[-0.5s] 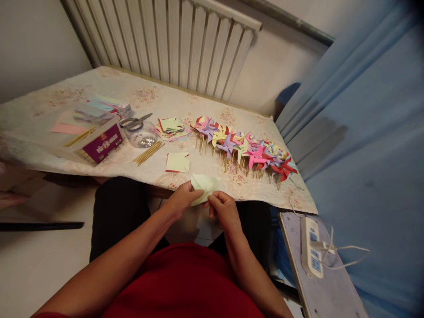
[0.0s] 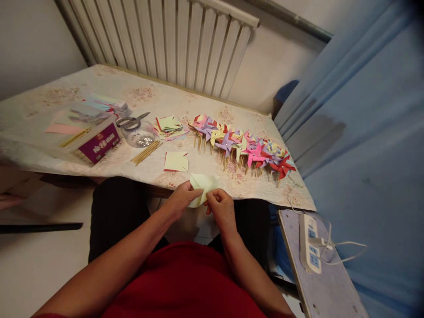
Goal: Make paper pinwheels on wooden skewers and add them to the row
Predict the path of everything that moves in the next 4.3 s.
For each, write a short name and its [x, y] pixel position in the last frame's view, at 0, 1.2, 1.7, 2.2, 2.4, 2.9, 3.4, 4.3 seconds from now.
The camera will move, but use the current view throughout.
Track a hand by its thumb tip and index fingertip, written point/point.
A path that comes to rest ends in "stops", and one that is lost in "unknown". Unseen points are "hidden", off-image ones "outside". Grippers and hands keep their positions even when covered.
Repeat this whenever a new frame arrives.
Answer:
pale green pinwheel paper: [203, 188] [204, 189] [206, 198] [207, 201] [208, 201] [209, 194] [205, 191] [202, 192]
left hand: [205, 192]/[207, 187] [205, 193]/[206, 188] [204, 202]/[209, 199] [202, 205]/[209, 204] [205, 205]/[208, 203] [210, 196]/[210, 191] [208, 191]/[209, 186] [203, 193]/[204, 189]
right hand: [208, 193]/[209, 199] [207, 193]/[208, 198] [215, 193]/[214, 191] [209, 204]/[208, 206] [209, 203]/[209, 205] [210, 191]/[210, 190] [206, 190]/[205, 189] [211, 195]/[211, 192]

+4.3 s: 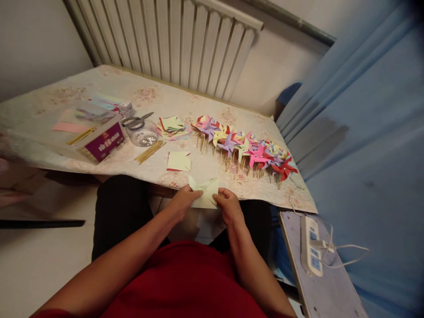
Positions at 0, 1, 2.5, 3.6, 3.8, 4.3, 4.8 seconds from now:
pale green pinwheel paper: [205, 192] [205, 194] [204, 194] [204, 195] [204, 195] [205, 197] [206, 203]
left hand: [205, 193]/[206, 189] [207, 195]/[208, 192] [206, 197]/[208, 194] [205, 197]/[206, 194] [205, 196]/[206, 194] [206, 198]/[208, 196] [205, 207]/[208, 206]
right hand: [214, 195]/[213, 192] [210, 203]/[205, 203] [209, 198]/[210, 204] [207, 198]/[206, 204] [207, 197]/[208, 203] [231, 187]/[214, 191] [208, 203]/[208, 206]

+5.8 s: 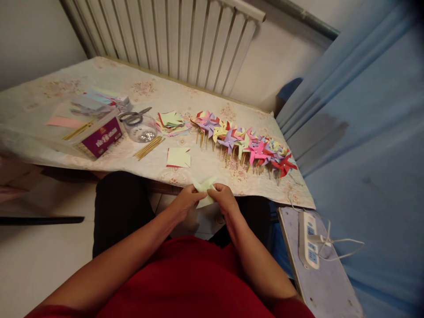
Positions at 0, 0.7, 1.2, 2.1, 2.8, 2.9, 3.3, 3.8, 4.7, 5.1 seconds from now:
right hand: [209, 191]/[210, 193] [205, 191]/[205, 191] [209, 194]/[208, 187] [206, 200]/[203, 198] [208, 195]/[208, 199] [208, 194]/[209, 199] [208, 196]/[209, 200] [208, 196]/[209, 200] [207, 195]/[207, 200] [212, 190]/[212, 189]

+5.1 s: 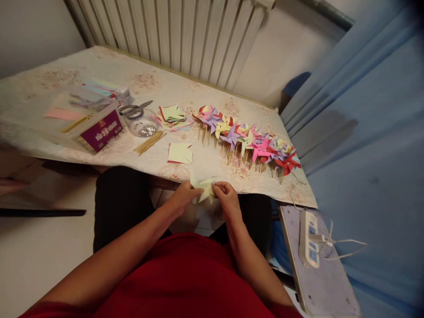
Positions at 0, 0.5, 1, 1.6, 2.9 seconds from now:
pale green pinwheel paper: [205, 189] [206, 192] [205, 191] [193, 162] [185, 136]
left hand: [205, 191]/[206, 189] [207, 195]/[207, 193] [206, 193]/[208, 190] [193, 164]/[196, 162] [183, 138]/[187, 138]
right hand: [213, 187]/[214, 186] [208, 194]/[210, 197] [207, 192]/[209, 195] [221, 167]/[221, 172] [216, 166]/[218, 169]

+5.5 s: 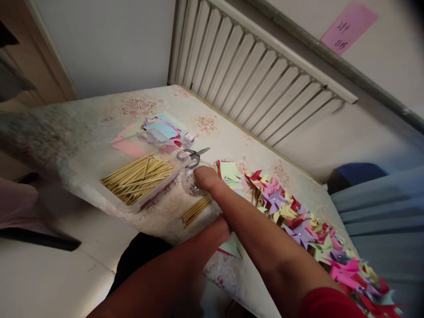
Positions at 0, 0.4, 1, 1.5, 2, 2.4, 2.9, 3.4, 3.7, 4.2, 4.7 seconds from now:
pale green pinwheel paper: hidden hidden [244, 210] [249, 210] [253, 210] [253, 210] [254, 210] stops
small silver thumbtack: hidden hidden [228, 178] hidden hidden hidden hidden hidden hidden [258, 218] [255, 216]
right hand: [198, 178]/[197, 177] [199, 178]/[196, 177] [233, 179]/[230, 176] [263, 264]/[258, 265] [261, 269]/[254, 269] [261, 267]/[253, 267] [262, 265]/[255, 268] [263, 267]/[257, 269] [266, 263]/[261, 267] [264, 222]/[260, 224] [260, 218]/[255, 220]

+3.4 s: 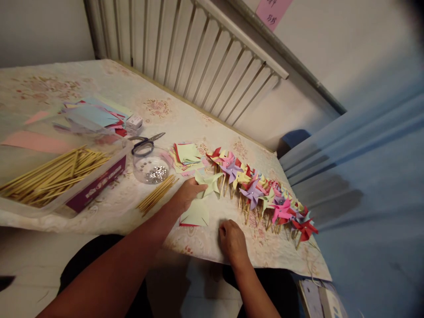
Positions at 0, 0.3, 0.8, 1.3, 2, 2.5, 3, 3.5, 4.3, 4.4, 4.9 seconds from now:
left hand: [211, 186]/[211, 182] [212, 186]/[212, 183] [212, 187]/[214, 183] [213, 187]/[215, 182] [214, 187]/[214, 184] [207, 187]/[208, 185] [205, 186]/[205, 187] stops
right hand: [225, 229]/[220, 232] [226, 225]/[223, 229] [216, 191]/[213, 194] [213, 189]/[211, 192] [213, 189]/[210, 193] [213, 188]/[210, 192] [211, 188]/[209, 192] stops

